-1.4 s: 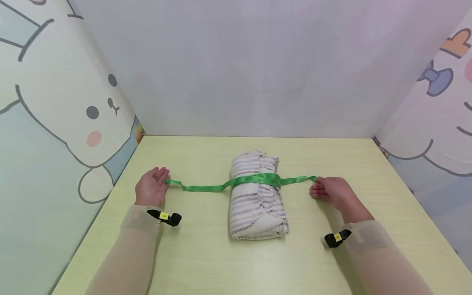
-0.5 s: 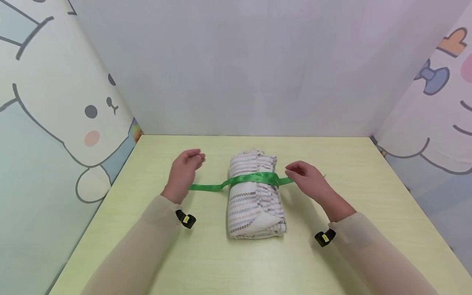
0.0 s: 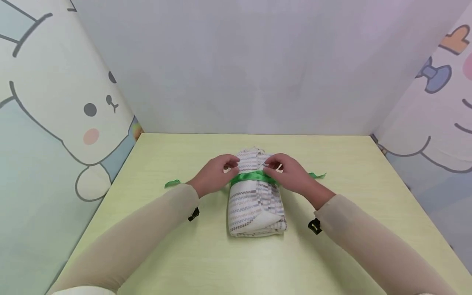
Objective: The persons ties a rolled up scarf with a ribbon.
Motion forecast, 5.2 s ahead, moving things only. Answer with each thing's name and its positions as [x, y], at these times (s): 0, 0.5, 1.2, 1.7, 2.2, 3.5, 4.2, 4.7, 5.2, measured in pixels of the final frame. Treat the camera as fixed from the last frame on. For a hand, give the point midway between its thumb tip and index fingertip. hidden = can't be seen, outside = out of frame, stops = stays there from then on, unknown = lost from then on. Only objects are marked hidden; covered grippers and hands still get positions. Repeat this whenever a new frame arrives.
left hand: [239, 166] [245, 175] [244, 178] [241, 182] [233, 177] [224, 180] [214, 183] stops
right hand: [265, 168] [259, 175] [261, 175] [266, 176] [276, 172] [285, 172] [292, 177] [291, 183] [288, 183]

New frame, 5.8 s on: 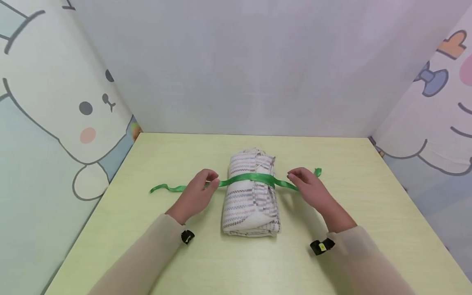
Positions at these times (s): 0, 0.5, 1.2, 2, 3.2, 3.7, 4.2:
left hand: [217, 180] [209, 187] [216, 191] [218, 177] [211, 166] [216, 165] [219, 165]
right hand: [291, 176] [295, 185] [285, 188] [283, 178] [293, 170] [284, 167] [278, 166]

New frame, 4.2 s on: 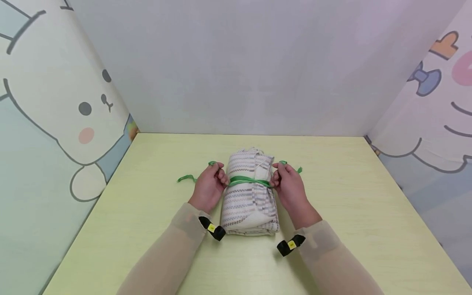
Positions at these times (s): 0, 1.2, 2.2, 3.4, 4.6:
left hand: [219, 164] [244, 161] [246, 155] [248, 171] [245, 166]
right hand: [277, 165] [248, 164] [238, 165] [245, 167] [252, 172]

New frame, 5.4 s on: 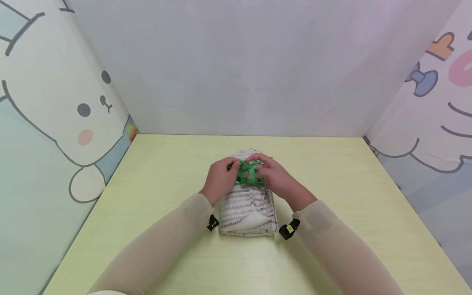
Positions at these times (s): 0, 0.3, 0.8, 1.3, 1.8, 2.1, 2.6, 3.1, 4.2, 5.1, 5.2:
left hand: [241, 163] [242, 164] [243, 163] [242, 167] [229, 167] [217, 165] [201, 163] [192, 158] [176, 172] [202, 160] [212, 161]
right hand: [250, 168] [248, 173] [251, 168] [267, 165] [278, 170] [291, 170] [302, 167] [310, 161] [320, 173] [306, 165] [299, 165]

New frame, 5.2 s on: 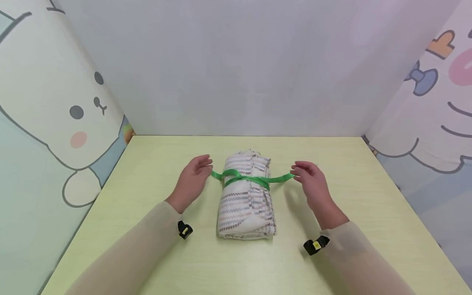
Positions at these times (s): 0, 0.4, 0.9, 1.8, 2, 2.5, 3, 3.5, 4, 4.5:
left hand: [209, 162] [235, 167] [231, 180] [214, 182] [205, 181] [186, 178] [177, 191] [178, 191] [161, 181] [160, 186]
right hand: [298, 166] [273, 171] [262, 182] [279, 182] [286, 181] [304, 179] [316, 182] [316, 185] [326, 182] [332, 188]

